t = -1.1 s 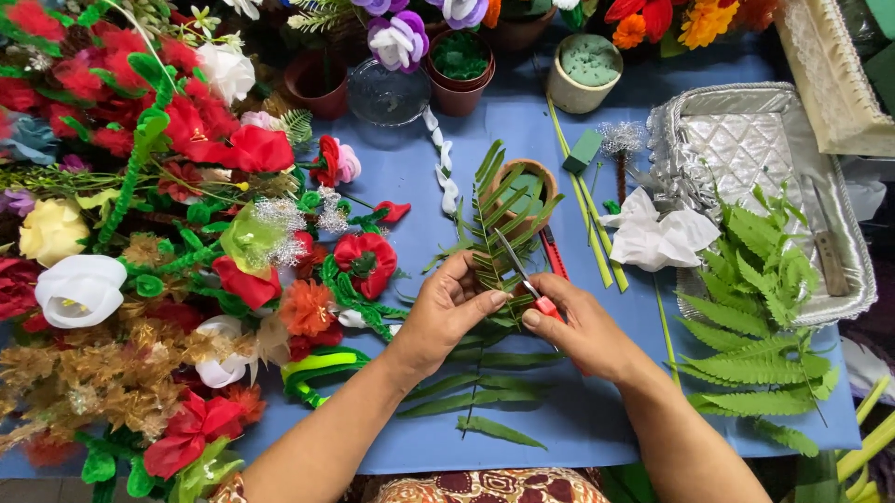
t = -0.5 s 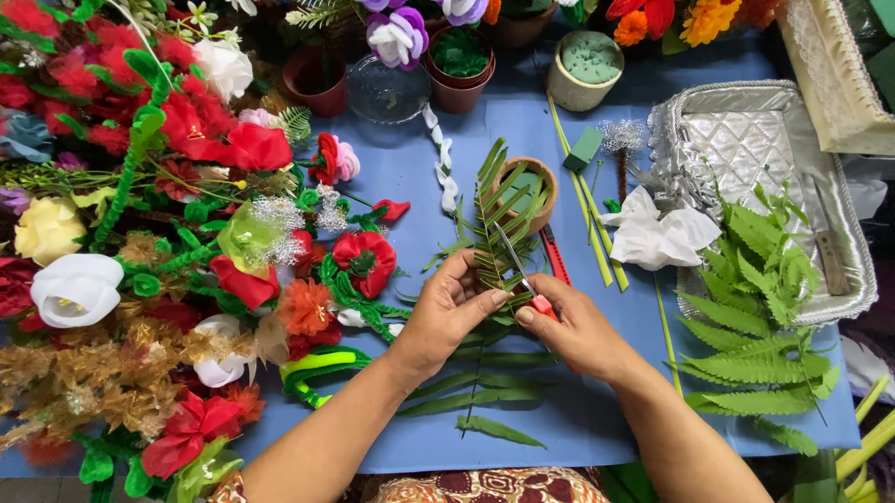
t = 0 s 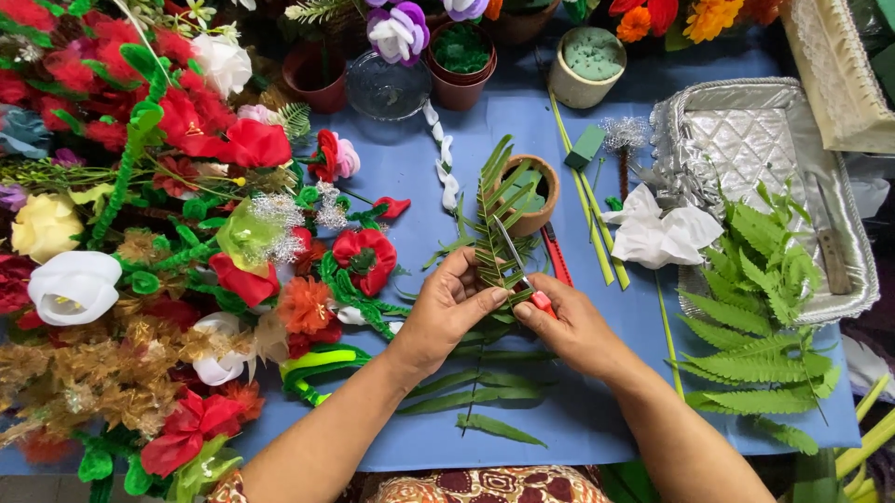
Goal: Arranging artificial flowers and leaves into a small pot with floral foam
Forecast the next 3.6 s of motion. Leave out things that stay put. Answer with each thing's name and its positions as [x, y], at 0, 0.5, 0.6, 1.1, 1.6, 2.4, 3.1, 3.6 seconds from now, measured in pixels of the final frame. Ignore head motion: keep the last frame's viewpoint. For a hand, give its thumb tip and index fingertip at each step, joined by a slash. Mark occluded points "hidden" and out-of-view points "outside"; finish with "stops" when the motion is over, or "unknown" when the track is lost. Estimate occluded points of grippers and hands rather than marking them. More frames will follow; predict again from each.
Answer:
red-handled scissors: [526, 281] [526, 280] [526, 280] [532, 279] [544, 273] stops
dark green fern frond: [491, 238] [491, 238] [492, 238] [495, 243] [516, 257] stops
left hand: [508, 287]/[507, 258] [507, 285]/[506, 258] [507, 286]/[506, 259] [508, 288]/[507, 261] [520, 312]/[522, 288] [524, 316]/[528, 292] [524, 317]/[527, 292] [524, 325]/[528, 297]
right hand: [519, 306]/[512, 298] [519, 303]/[511, 308] [519, 302]/[512, 309] [523, 299]/[517, 305] [532, 292]/[516, 277] [530, 288]/[520, 286] [531, 288]/[520, 283] [533, 292]/[526, 290]

